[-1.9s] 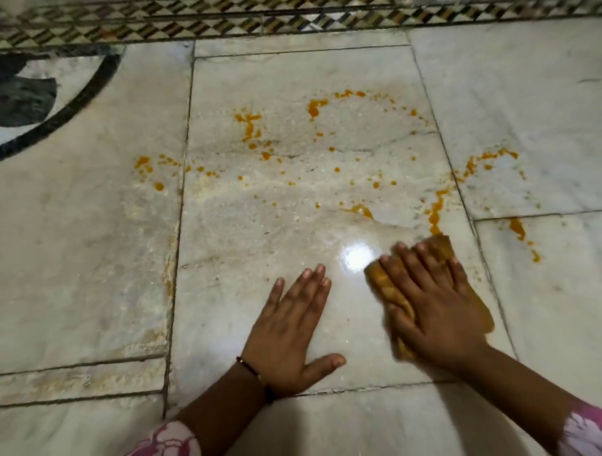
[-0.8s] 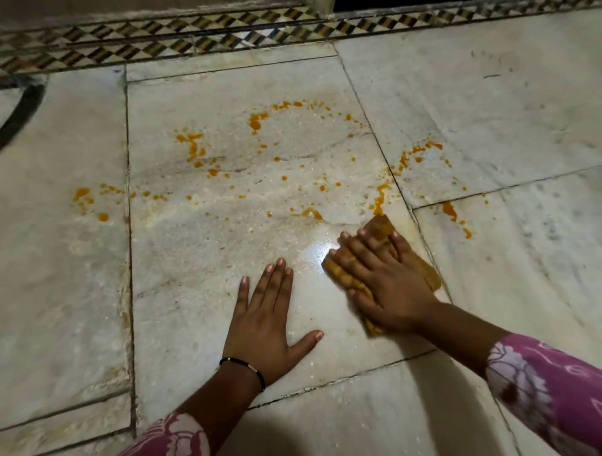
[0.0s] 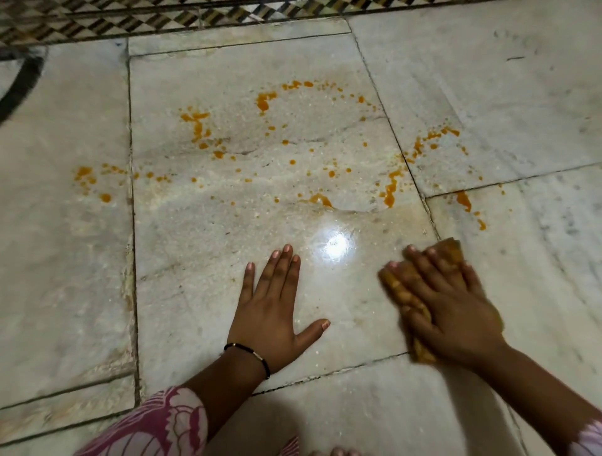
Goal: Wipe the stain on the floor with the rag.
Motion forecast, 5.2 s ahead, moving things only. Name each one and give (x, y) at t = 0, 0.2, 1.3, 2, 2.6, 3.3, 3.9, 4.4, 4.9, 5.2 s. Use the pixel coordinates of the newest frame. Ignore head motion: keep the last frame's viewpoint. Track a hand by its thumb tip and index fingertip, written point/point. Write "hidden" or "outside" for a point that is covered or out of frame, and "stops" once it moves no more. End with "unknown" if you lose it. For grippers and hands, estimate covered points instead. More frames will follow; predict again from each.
mustard-brown rag: (438, 299) (432, 281) (428, 301) (435, 255) (404, 261) (347, 237) (407, 256) (520, 283) (482, 282) (440, 208)
left hand: (325, 314)/(294, 257) (326, 313)/(293, 257) (325, 313)/(294, 258) (328, 318)/(276, 248) (326, 315)/(276, 248) (261, 335)/(218, 279) (326, 311)/(289, 257) (345, 291)/(341, 243) stops
right hand: (404, 307)/(394, 260) (390, 286)/(382, 244) (398, 325)/(374, 287) (407, 269)/(382, 237) (377, 278)/(350, 244) (314, 259)/(293, 229) (365, 267)/(357, 221) (487, 281)/(513, 241) (460, 298)/(463, 243) (415, 218)/(427, 178)

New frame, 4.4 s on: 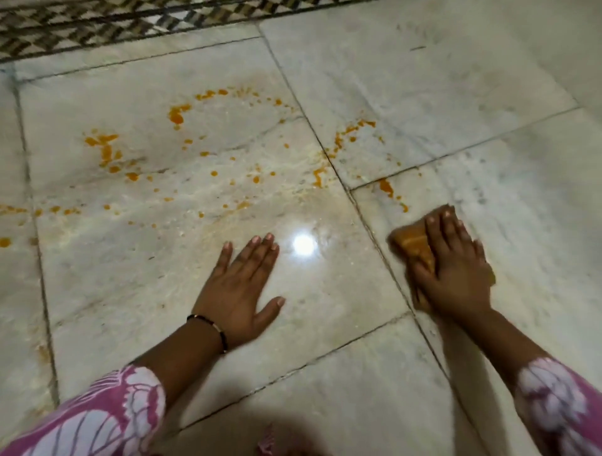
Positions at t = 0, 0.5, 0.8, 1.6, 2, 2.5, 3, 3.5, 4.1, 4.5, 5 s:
mustard-brown rag: (439, 256) (406, 262) (362, 197) (362, 273) (332, 237) (354, 222) (335, 280) (338, 279) (321, 266) (362, 222) (399, 254)
right hand: (411, 259)/(430, 217) (388, 280)/(385, 227) (339, 210)/(347, 170) (346, 296)/(338, 247) (312, 260)/(311, 213) (323, 242)/(336, 198) (333, 281)/(326, 265) (320, 275)/(328, 237) (292, 282)/(302, 225) (332, 227)/(346, 188) (372, 253)/(386, 225)

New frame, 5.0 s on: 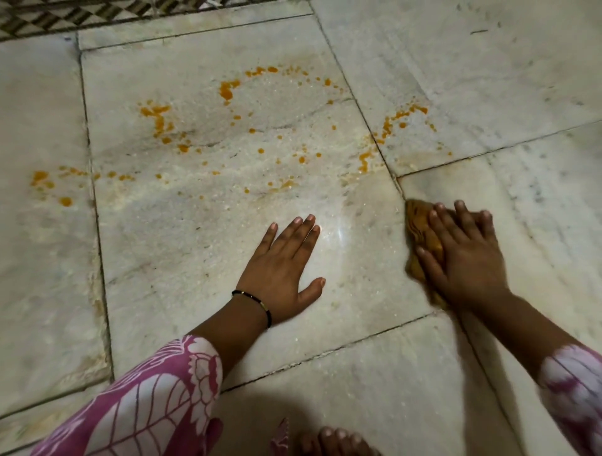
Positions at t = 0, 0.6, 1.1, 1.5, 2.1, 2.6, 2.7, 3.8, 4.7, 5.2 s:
mustard-brown rag: (445, 248) (449, 248) (444, 311) (397, 285) (434, 216) (431, 203) (464, 209) (465, 216) (401, 231) (398, 167)
left hand: (321, 274)/(313, 226) (320, 274)/(312, 226) (321, 275)/(314, 226) (322, 274)/(316, 225) (347, 234)/(337, 190) (347, 234)/(336, 190) (348, 233)/(336, 191) (348, 234)/(335, 191) (348, 233)/(329, 183) (335, 224)/(318, 175)
right hand: (418, 244)/(432, 218) (418, 240)/(432, 207) (424, 323)/(419, 277) (377, 292)/(376, 254) (409, 215)/(417, 179) (409, 202)/(411, 172) (441, 206)/(449, 177) (445, 213)/(451, 181) (385, 236)/(379, 207) (375, 165)/(379, 136)

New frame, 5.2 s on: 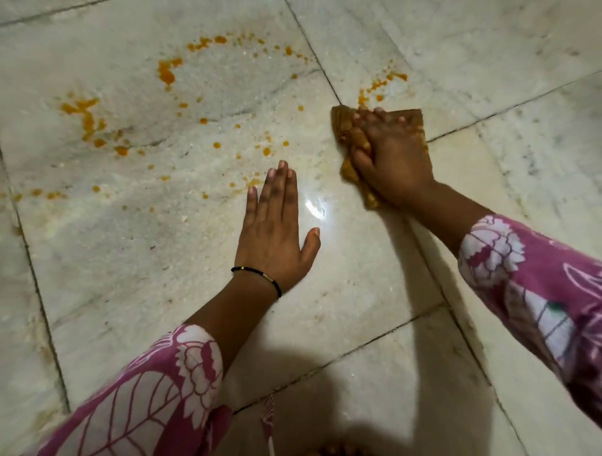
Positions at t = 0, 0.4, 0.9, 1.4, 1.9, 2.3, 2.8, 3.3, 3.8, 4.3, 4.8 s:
mustard-brown rag: (379, 150) (435, 216) (412, 222) (387, 236) (371, 213) (373, 171) (454, 141) (409, 127) (383, 183) (360, 162) (381, 86)
left hand: (313, 226)/(288, 171) (335, 233)/(298, 172) (340, 243)/(297, 173) (341, 252)/(302, 175) (338, 241)/(307, 179) (341, 243)/(307, 177) (340, 243)/(306, 178) (340, 242)/(307, 185) (338, 243)/(306, 185) (339, 242)/(307, 183) (353, 204)/(309, 137)
right hand: (353, 151)/(356, 115) (418, 218)/(414, 174) (394, 232)/(388, 189) (367, 242)/(363, 200) (350, 229)/(343, 185) (347, 173)/(344, 141) (434, 125)/(444, 102) (394, 131)/(386, 102) (364, 195)/(356, 158) (331, 172)/(330, 135) (352, 79)/(360, 53)

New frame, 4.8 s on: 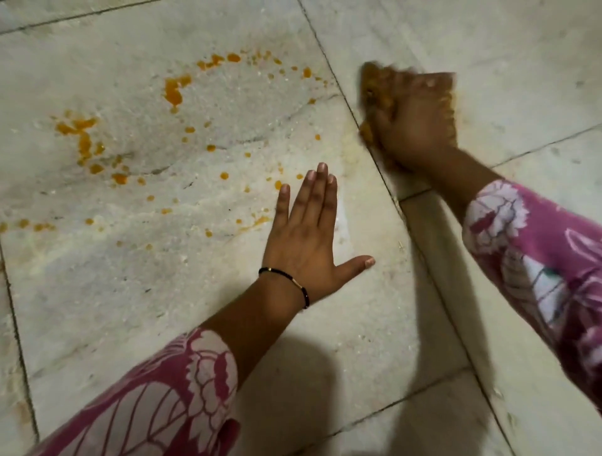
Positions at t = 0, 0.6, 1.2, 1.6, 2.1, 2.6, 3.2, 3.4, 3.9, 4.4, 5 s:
mustard-brown rag: (406, 115) (374, 125) (408, 180) (370, 134) (410, 89) (304, 311) (281, 296) (202, 285) (257, 227) (322, 196) (249, 218)
left hand: (372, 251)/(327, 172) (373, 247)/(319, 175) (373, 247)/(316, 177) (373, 246)/(317, 177) (373, 247)/(318, 176) (172, 303)/(183, 211) (98, 301)/(72, 225) (77, 327)/(65, 246) (144, 340)/(131, 258) (143, 341)/(130, 259) (142, 340)/(126, 258)
right hand: (376, 107)/(385, 77) (342, 126)/(352, 88) (372, 185)/(380, 147) (336, 136)/(352, 99) (374, 80)/(399, 47) (276, 352)/(260, 292) (247, 295)/(282, 237) (154, 288)/(179, 226) (216, 223)/(248, 175) (287, 184)/(315, 145) (210, 216)/(230, 166)

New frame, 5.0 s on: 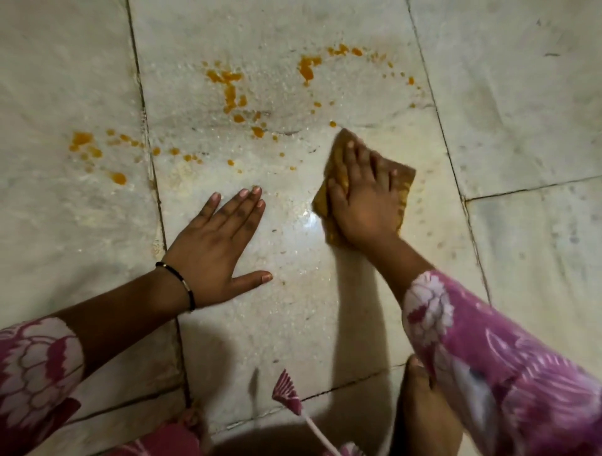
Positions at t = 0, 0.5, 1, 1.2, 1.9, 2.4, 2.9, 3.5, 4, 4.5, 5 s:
mustard-brown rag: (361, 188) (350, 187) (353, 185) (372, 255) (450, 172) (429, 165) (442, 185) (306, 285) (280, 282) (319, 275) (350, 245)
left hand: (272, 268)/(259, 200) (272, 268)/(259, 200) (271, 268)/(258, 200) (266, 271)/(257, 206) (337, 250)/(351, 191) (338, 248)/(355, 184) (338, 249)/(354, 184) (227, 270)/(198, 215) (219, 279)/(196, 218) stops
right hand: (332, 180)/(352, 143) (325, 176)/(346, 140) (327, 170)/(350, 134) (345, 250)/(359, 207) (432, 152)/(457, 128) (411, 139)/(436, 119) (425, 154)/(458, 137) (267, 289)/(281, 239) (237, 299)/(237, 248) (283, 279)/(285, 234) (316, 243)/(325, 202)

